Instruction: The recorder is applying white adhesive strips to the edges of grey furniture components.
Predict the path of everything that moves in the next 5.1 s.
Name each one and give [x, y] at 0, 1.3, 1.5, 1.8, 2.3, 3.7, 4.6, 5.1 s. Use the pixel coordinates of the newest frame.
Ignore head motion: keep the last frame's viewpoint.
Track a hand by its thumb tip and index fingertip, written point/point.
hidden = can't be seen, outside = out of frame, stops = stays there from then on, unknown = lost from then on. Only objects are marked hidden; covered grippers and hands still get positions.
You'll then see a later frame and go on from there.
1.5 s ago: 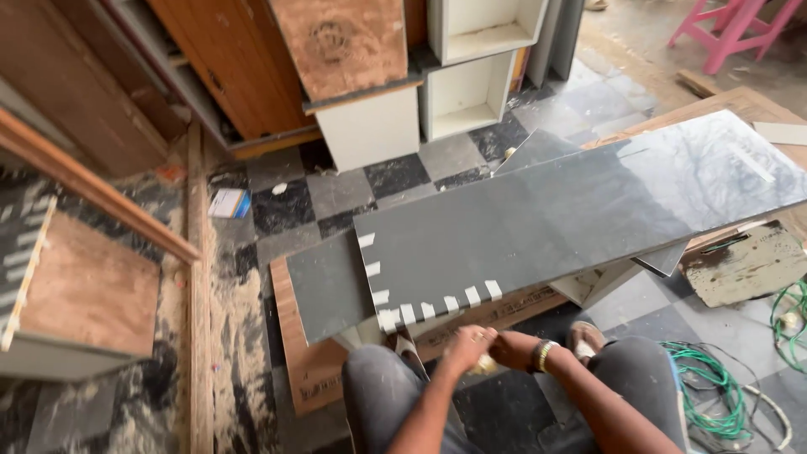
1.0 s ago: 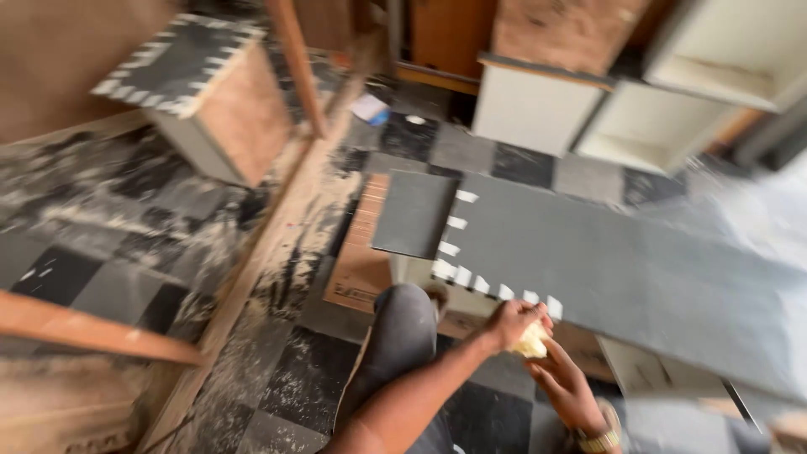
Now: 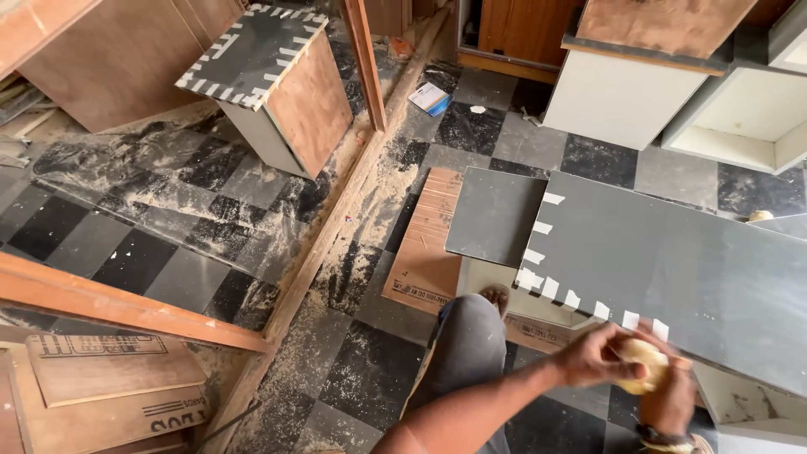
crumpled ball of masking tape: [641, 366] [574, 359] [566, 370] [563, 351] [560, 347] [566, 327] [549, 335] [565, 339]
white tape strip: [659, 329] [659, 329] [659, 329] [656, 337] [646, 329] [620, 327] [608, 318] hidden
left hand: [636, 378]/[638, 353] [586, 327]/[588, 361] [590, 355]/[594, 356] [580, 328]/[579, 341] [575, 324]/[577, 335] [582, 306]/[579, 324] [565, 316]/[563, 324] [576, 317]/[575, 330]
right hand: [691, 356]/[652, 332] [643, 362]/[664, 342] [631, 356]/[658, 333] [625, 351]/[650, 333] [613, 338]/[638, 327] [599, 358]/[606, 342] [581, 340]/[592, 322] [566, 358]/[570, 362]

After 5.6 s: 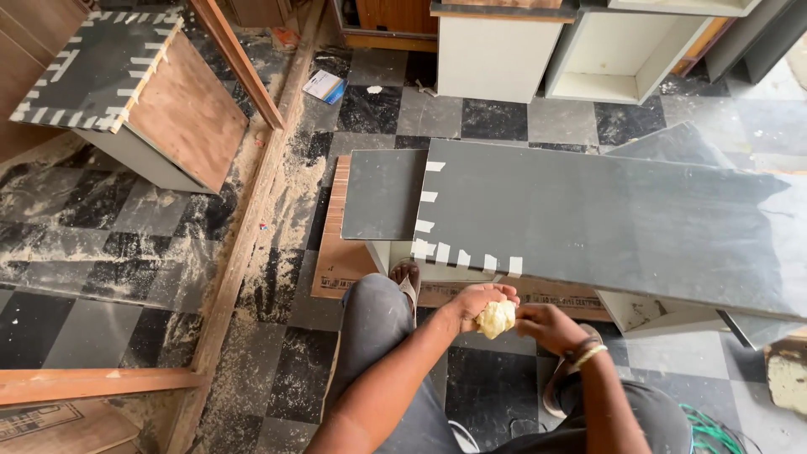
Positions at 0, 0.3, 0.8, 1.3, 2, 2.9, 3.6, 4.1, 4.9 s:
crumpled ball of masking tape: [496, 318] [491, 297] [484, 292] [466, 285] [459, 274] [463, 281] [470, 297] [458, 286] [459, 302]
left hand: [505, 300]/[514, 296] [492, 271]/[507, 267] [491, 285]/[494, 285] [466, 266]/[470, 275] [455, 256]/[460, 262] [465, 266]/[464, 272] [480, 295]/[487, 289] [454, 260]/[475, 278] [470, 273]/[473, 289]
right hand: [514, 331]/[510, 326] [506, 309]/[509, 301] [520, 268]/[516, 271] [511, 264]/[514, 265] [507, 262]/[508, 261] [491, 305]/[502, 285] [498, 283]/[492, 285] [491, 272]/[502, 257] [495, 271]/[502, 261]

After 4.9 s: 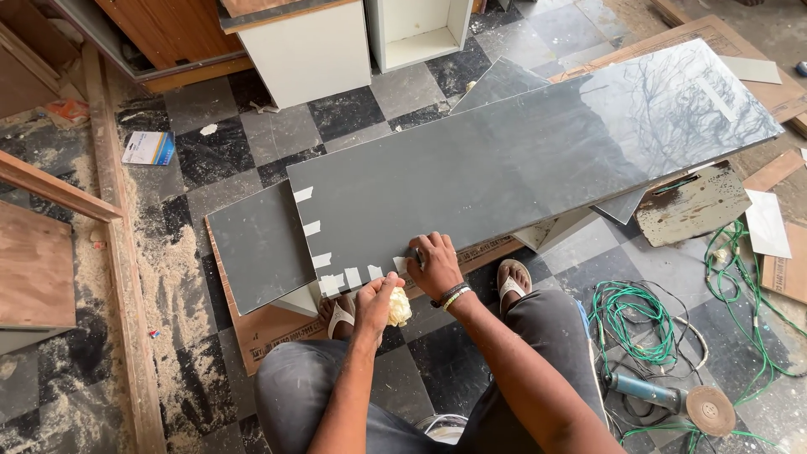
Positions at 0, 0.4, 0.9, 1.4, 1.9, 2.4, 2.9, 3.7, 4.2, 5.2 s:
crumpled ball of masking tape: [397, 306] [394, 303] [392, 289] [396, 303] [397, 301] [401, 297] [396, 301] [396, 300] [395, 301] [378, 305]
left hand: [392, 275]/[402, 286] [388, 272]/[399, 282] [376, 265]/[383, 267] [383, 277]/[388, 280] [382, 275]/[389, 279] [385, 273]/[391, 287] [382, 275]/[388, 279] [380, 274]/[388, 277] [384, 275]/[395, 284] [355, 274]/[376, 285]
right hand: [412, 260]/[413, 247] [407, 270]/[408, 263] [405, 271]/[405, 251] [406, 277]/[409, 263] [412, 269]/[407, 253] [425, 254]/[423, 249] [426, 251]/[424, 252] [422, 256]/[424, 257] [427, 307]/[435, 301] [399, 275]/[395, 264]

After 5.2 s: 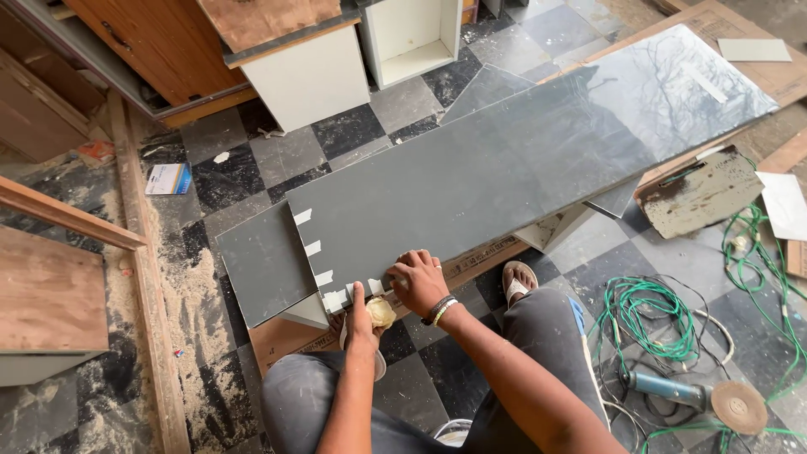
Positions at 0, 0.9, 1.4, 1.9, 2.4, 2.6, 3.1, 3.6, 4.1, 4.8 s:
crumpled ball of masking tape: [380, 313] [385, 312] [384, 316] [383, 320] [382, 320] [381, 317] [379, 316] [381, 318] [383, 318] [408, 330]
long glossy grey panel: [530, 166] [518, 165] [521, 174] [522, 177] [519, 177] [519, 174] [519, 172] [521, 176] [522, 171] [510, 170]
white tape strip: [395, 280] [399, 274] [397, 279] [396, 283] [395, 283] [394, 281] [392, 280] [394, 282] [402, 305] hidden
left hand: [355, 283]/[378, 293] [361, 285]/[373, 291] [359, 289]/[356, 298] [359, 292]/[367, 298] [356, 291]/[354, 299] [356, 290]/[357, 299] [355, 290]/[362, 296] [357, 291]/[360, 297] [358, 292]/[370, 298] [397, 296]/[416, 301]
right hand: [395, 281]/[390, 270] [408, 273]/[406, 267] [396, 276]/[400, 270] [397, 273]/[404, 274] [395, 277]/[401, 274] [395, 275]/[400, 273] [396, 275]/[401, 274] [395, 273]/[403, 273] [414, 307]/[414, 299] [412, 307]/[416, 311]

